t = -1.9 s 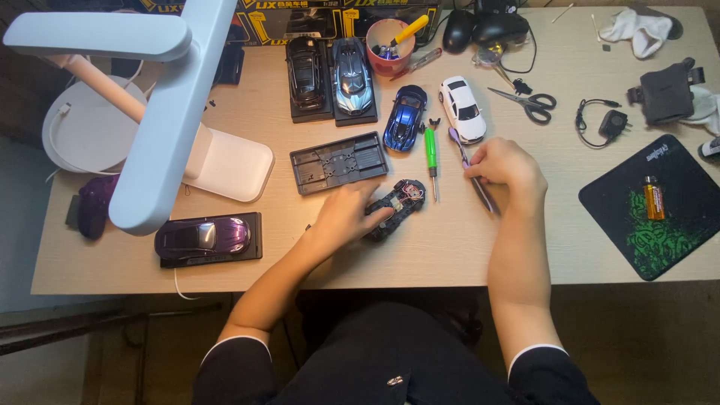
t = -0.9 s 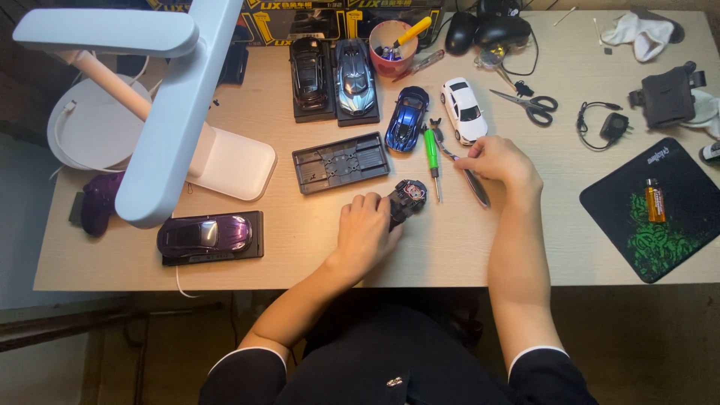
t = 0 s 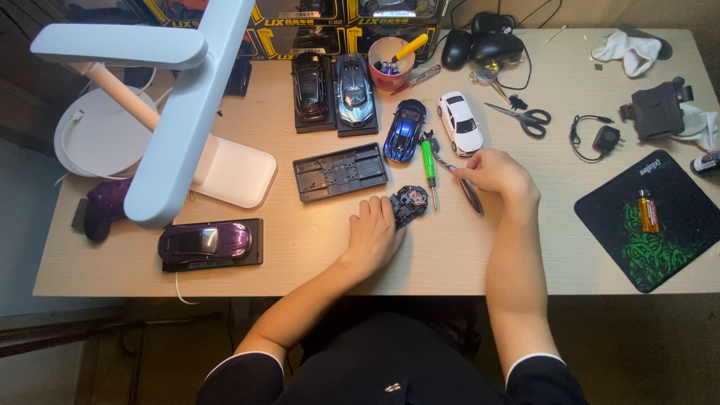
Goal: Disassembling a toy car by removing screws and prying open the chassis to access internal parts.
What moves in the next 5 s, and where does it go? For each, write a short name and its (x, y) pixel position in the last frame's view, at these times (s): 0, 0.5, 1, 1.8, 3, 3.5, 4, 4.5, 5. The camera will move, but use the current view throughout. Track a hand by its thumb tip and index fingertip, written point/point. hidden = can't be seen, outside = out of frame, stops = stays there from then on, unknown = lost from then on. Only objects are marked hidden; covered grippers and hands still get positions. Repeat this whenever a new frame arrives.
black toy car chassis with wheels and wires: (406, 205) (398, 153) (403, 138) (394, 155) (387, 159) (378, 152) stops
black toy car interior insert: (399, 209) (394, 156) (400, 139) (392, 155) (385, 159) (378, 153) stops
left hand: (404, 233)/(382, 202) (402, 175)/(375, 152) (412, 149)/(375, 120) (377, 147)/(383, 147) (368, 147)/(375, 150) (358, 143)/(362, 144) stops
right hand: (454, 177)/(470, 173) (411, 144)/(408, 153) (413, 128)/(414, 129) (392, 137)/(402, 136) (378, 139)/(390, 135) (378, 161)/(375, 145) (382, 153)/(378, 144) (383, 153)/(382, 150) (383, 155)/(382, 153)

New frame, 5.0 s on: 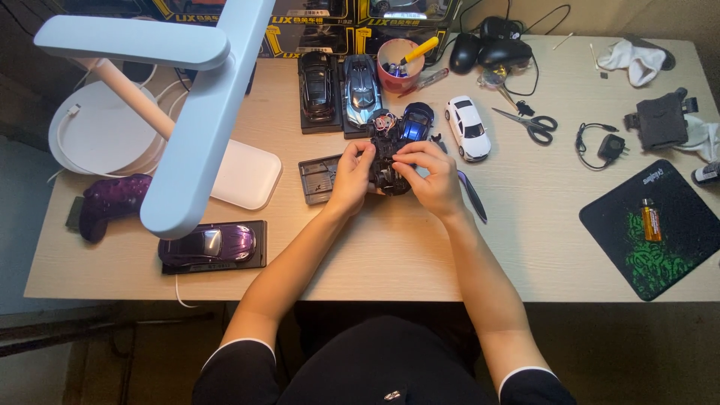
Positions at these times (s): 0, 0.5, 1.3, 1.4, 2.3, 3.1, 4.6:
black toy car interior insert: (386, 155) (387, 155) (389, 156) (393, 156) (398, 162) stops
left hand: (371, 145)/(375, 147) (372, 147)/(376, 148) (380, 149)/(379, 152) (378, 148)/(379, 151) (386, 151)/(385, 157) (386, 152)/(385, 155) (384, 147)/(386, 152)
right hand: (395, 160)/(395, 158) (397, 159)/(394, 158) (398, 161)/(397, 158) (411, 149)/(410, 147) stops

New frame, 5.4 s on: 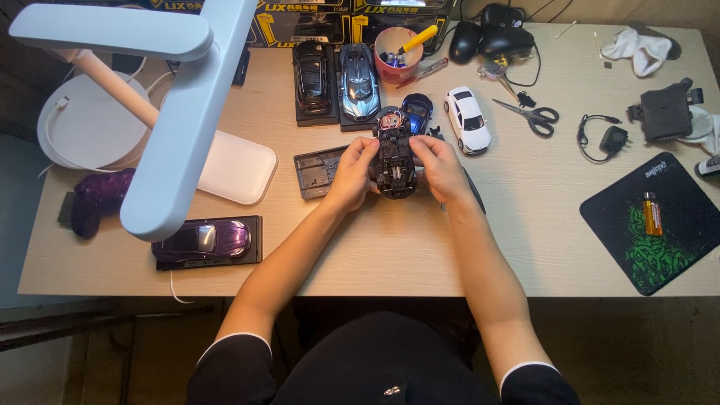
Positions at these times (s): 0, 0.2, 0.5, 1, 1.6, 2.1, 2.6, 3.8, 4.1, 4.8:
black toy car chassis with wheels and wires: (395, 154) (395, 156) (394, 157) (393, 162) (393, 146) (389, 145) (390, 149) (362, 133) (363, 130) (368, 137)
black toy car interior insert: (395, 154) (395, 156) (393, 158) (393, 165) (392, 146) (389, 142) (388, 148) (363, 136) (364, 133) (371, 139)
left hand: (375, 140)/(378, 149) (378, 141)/(380, 150) (379, 144)/(380, 152) (388, 155)/(381, 159) (394, 157)/(386, 141) (392, 159)/(383, 141) (389, 153)/(381, 146) (350, 123)/(364, 124) (339, 119)/(360, 120) (342, 122)/(368, 117)
right hand: (410, 139)/(402, 142) (407, 141)/(403, 143) (405, 145)/(401, 149) (397, 153)/(402, 160) (404, 140)/(400, 141) (390, 154)/(389, 138) (393, 149)/(392, 142) (415, 147)/(418, 133) (398, 162)/(406, 149) (408, 139)/(415, 126)

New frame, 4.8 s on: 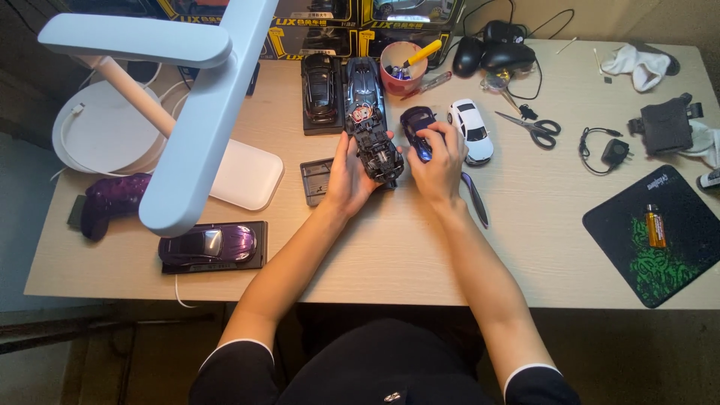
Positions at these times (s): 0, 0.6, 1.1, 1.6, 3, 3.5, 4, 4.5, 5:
black toy car chassis with wheels and wires: (374, 145) (372, 153) (369, 154) (371, 159) hidden hidden hidden hidden hidden
blue toy car body shell: (422, 134) (384, 138) (378, 140) stops
left hand: (348, 131)/(373, 126) (348, 138)/(380, 128) (348, 141)/(380, 127) (343, 143)/(374, 123) (336, 140)/(372, 121) (339, 140)/(372, 120) (340, 141)/(372, 120) (339, 137)/(370, 123) (385, 151)/(375, 127)
right hand: (412, 148)/(419, 135) (393, 158)/(396, 137) (385, 161)/(390, 142) (393, 156)/(392, 140) (384, 163)/(392, 147) (383, 163)/(391, 146) (384, 163)/(392, 147) (383, 172)/(388, 150) (385, 170)/(389, 154)

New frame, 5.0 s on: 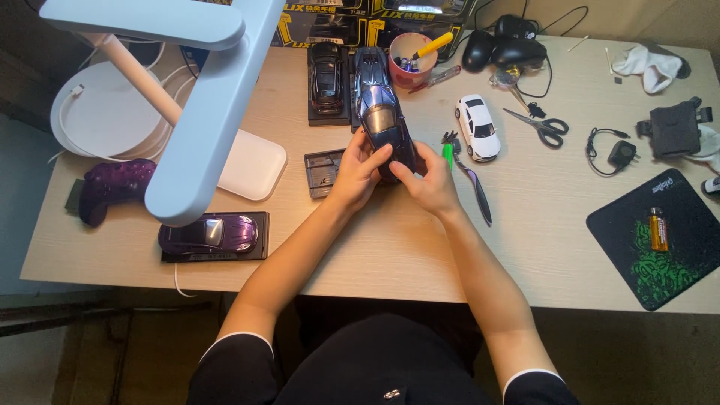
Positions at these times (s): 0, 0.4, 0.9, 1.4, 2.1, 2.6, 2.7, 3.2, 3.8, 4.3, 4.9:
black toy car chassis with wheels and wires: hidden hidden (321, 130) (295, 123) (308, 125) (326, 130) (328, 131) (346, 142) (346, 140) (362, 148) (362, 149)
left hand: (392, 145)/(382, 120) (386, 137)/(372, 116) (324, 118)/(339, 117) (289, 110)/(299, 105) (298, 104)/(321, 108) (283, 100)/(340, 104) (282, 102)/(343, 106) (310, 111)/(361, 122) (313, 111)/(360, 122) (335, 116)/(381, 130) (331, 115)/(378, 124)
right hand: (391, 164)/(396, 147) (395, 158)/(403, 149) (382, 173)/(384, 160) (376, 176)/(376, 171) (329, 171)/(316, 149) (325, 170)/(327, 156) (326, 171)/(328, 154) (393, 118)/(391, 117) (414, 113)/(413, 112) (382, 136)/(380, 137) (378, 136)/(376, 137)

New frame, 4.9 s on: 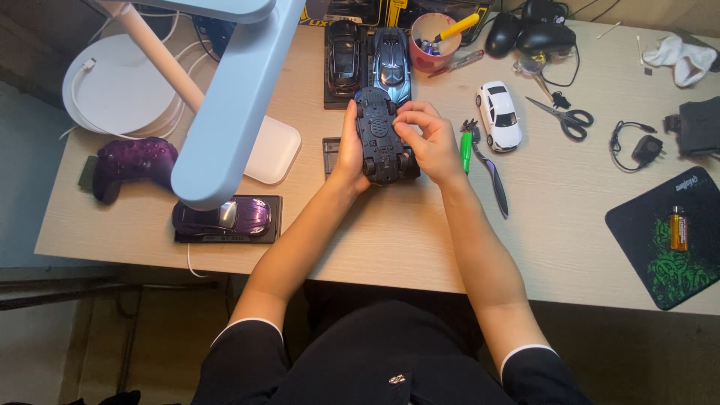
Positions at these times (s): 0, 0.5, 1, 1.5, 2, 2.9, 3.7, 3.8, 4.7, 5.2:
black toy car chassis with wheels and wires: (380, 136) (380, 137) (380, 134) (367, 126) (355, 121) (378, 134) (384, 136) stops
left hand: (351, 100)/(398, 110) (353, 99)/(399, 108) (349, 98)/(397, 108) (337, 91)/(387, 104) (325, 89)/(371, 101) (352, 97)/(396, 116) (361, 102)/(404, 119) (363, 102)/(405, 117) (365, 106)/(411, 122) (357, 102)/(410, 117)
right hand: (398, 123)/(395, 124) (397, 124)/(394, 125) (400, 120)/(396, 121) (434, 103)/(431, 105) (398, 159)/(395, 153) (416, 118)/(413, 118) (401, 131)/(403, 126) (401, 131)/(404, 127) (404, 135)/(409, 131) (400, 129)/(403, 129)

